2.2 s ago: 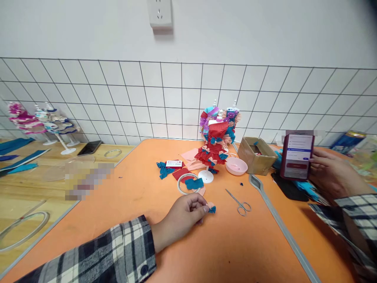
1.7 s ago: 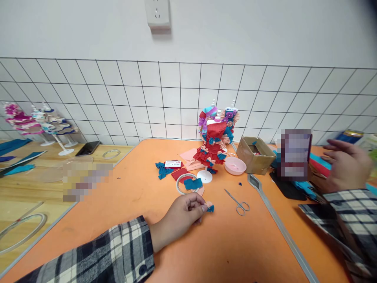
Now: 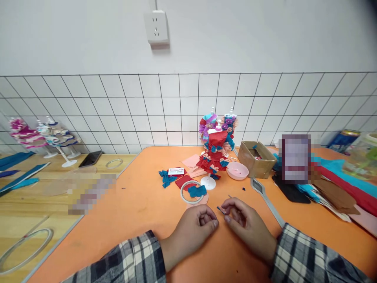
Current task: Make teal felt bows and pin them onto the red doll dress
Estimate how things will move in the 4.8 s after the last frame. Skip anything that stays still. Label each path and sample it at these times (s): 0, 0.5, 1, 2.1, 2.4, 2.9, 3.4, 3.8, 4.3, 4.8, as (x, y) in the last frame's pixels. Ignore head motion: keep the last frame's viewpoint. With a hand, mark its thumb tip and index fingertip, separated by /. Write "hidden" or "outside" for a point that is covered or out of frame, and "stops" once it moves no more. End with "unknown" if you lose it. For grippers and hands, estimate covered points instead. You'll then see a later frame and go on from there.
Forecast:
small teal and pink bow: (221, 210) (223, 218) (218, 221) (211, 216) (209, 213) (212, 209) (224, 201) (217, 212) (216, 216) (224, 180)
left hand: (216, 225)/(217, 225) (214, 226)/(212, 226) (213, 222)/(211, 220) (212, 217)/(209, 218) (211, 214)/(206, 214) (211, 213)/(208, 207) (207, 177)/(207, 174) (209, 178)/(210, 182) (212, 184)/(210, 184) (212, 184)/(210, 184)
right hand: (224, 217)/(221, 212) (225, 215)/(224, 218) (218, 216)/(217, 213) (213, 214)/(213, 210) (211, 214)/(213, 215) (217, 208)/(216, 208) (228, 198)/(227, 195) (221, 210)/(219, 209) (218, 213)/(220, 214) (230, 181)/(228, 179)

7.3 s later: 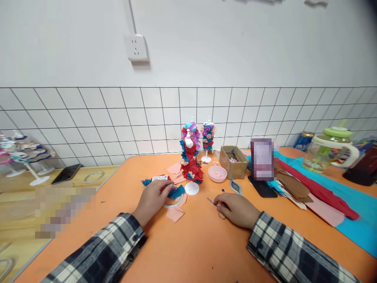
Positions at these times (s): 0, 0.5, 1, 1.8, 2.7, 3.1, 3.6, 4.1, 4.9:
white tape roll: (173, 199) (173, 199) (173, 199) (167, 199) (136, 173) (153, 177) (155, 178) (156, 184) (166, 205)
small pink felt piece: (175, 214) (175, 214) (175, 214) (175, 214) (175, 197) (172, 194) stops
left hand: (172, 185)/(174, 184) (153, 193)/(155, 194) (164, 206)/(168, 202) (167, 201)/(166, 211) (149, 182)/(149, 176) (156, 185)/(155, 182) (160, 188)/(158, 184) (159, 189)/(159, 190) (170, 222)/(179, 211)
right hand: (221, 208)/(215, 207) (219, 212)/(212, 207) (218, 212)/(211, 210) (202, 217)/(196, 212) (181, 200)/(179, 201) (179, 197)/(175, 196) (172, 196)/(171, 198) (178, 203)/(171, 196) (190, 212)/(186, 206)

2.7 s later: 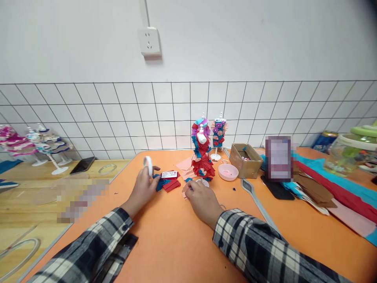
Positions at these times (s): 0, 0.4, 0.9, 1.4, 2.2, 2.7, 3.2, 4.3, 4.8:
white tape roll: (148, 167) (163, 172) (165, 173) (167, 178) (179, 199) (186, 209) (179, 206) (185, 209) (177, 203)
small pink felt piece: (185, 193) (181, 190) (177, 191) (179, 191) (181, 191) stops
left hand: (160, 176)/(159, 170) (165, 180)/(165, 177) (169, 183)/(167, 179) (169, 183)/(169, 185) (182, 217)/(190, 206) (192, 228)/(196, 225) (180, 212)/(177, 219) (184, 207)/(190, 215) (188, 211)/(194, 208)
right hand: (191, 195)/(188, 197) (188, 193)/(184, 192) (182, 191)/(180, 193) (188, 199)/(180, 191) (202, 209)/(197, 202) (200, 212)/(199, 209) (208, 202)/(209, 205) (195, 220)/(185, 221) (191, 219)/(189, 213)

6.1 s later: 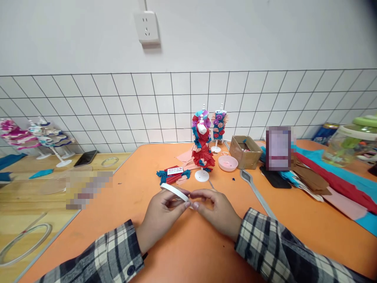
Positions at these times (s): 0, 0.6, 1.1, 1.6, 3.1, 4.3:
white tape roll: (175, 193) (182, 198) (161, 177) (161, 185) stops
white tape strip: hidden hidden (195, 215) (200, 207) (200, 215) (201, 215)
left hand: (188, 201)/(189, 196) (192, 202)/(189, 199) (165, 186)/(167, 188) (178, 189)/(180, 191) (202, 207)/(199, 210) (202, 201)/(201, 204)
right hand: (195, 202)/(191, 195) (194, 218)/(189, 221) (195, 214)/(194, 218) (199, 197)/(201, 195) (203, 203)/(202, 205) (204, 200)/(203, 196)

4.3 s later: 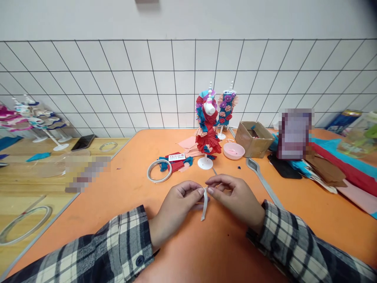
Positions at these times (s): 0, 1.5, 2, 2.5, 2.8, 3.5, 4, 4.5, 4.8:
white tape strip: (205, 204) (203, 197) (206, 201) (202, 187) (206, 190) (207, 187) (206, 195) (206, 200) (205, 202)
left hand: (206, 189)/(204, 193) (205, 190)/(202, 187) (207, 193)/(205, 191) (202, 184)/(199, 182) (204, 188)/(201, 181) (196, 181)/(197, 175) (208, 191)/(205, 192) stops
right hand: (208, 189)/(207, 184) (207, 194)/(208, 172) (207, 196)/(207, 198) (208, 195)/(208, 177) (209, 192)/(207, 191) (208, 192)/(209, 192) (207, 193)/(207, 193) (206, 191)/(207, 193) (206, 196)/(204, 195)

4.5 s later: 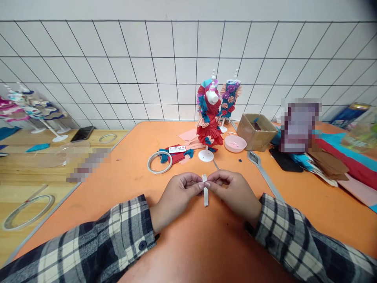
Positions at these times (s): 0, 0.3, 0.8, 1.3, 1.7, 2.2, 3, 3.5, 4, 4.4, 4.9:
white tape strip: (206, 191) (205, 193) (203, 184) (205, 189) (203, 187) (202, 172) (210, 176) (204, 182) (207, 184) (205, 185) (203, 180)
left hand: (209, 186)/(206, 187) (207, 184)/(206, 185) (204, 177)/(201, 178) (208, 184)/(205, 183) (204, 180)/(205, 179) (201, 179)/(200, 173) (209, 185)/(202, 166) (208, 187)/(207, 188) (210, 186)/(209, 187) (211, 188)/(207, 189) (204, 179)/(204, 180)
right hand: (205, 183)/(206, 185) (206, 187)/(204, 186) (206, 186)/(210, 167) (207, 187)/(207, 187) (209, 183)/(208, 183) (221, 188)/(207, 174) (210, 180)/(214, 173) (209, 189)/(207, 180) (213, 178)/(211, 182) (209, 187)/(209, 188) (213, 182)/(210, 170)

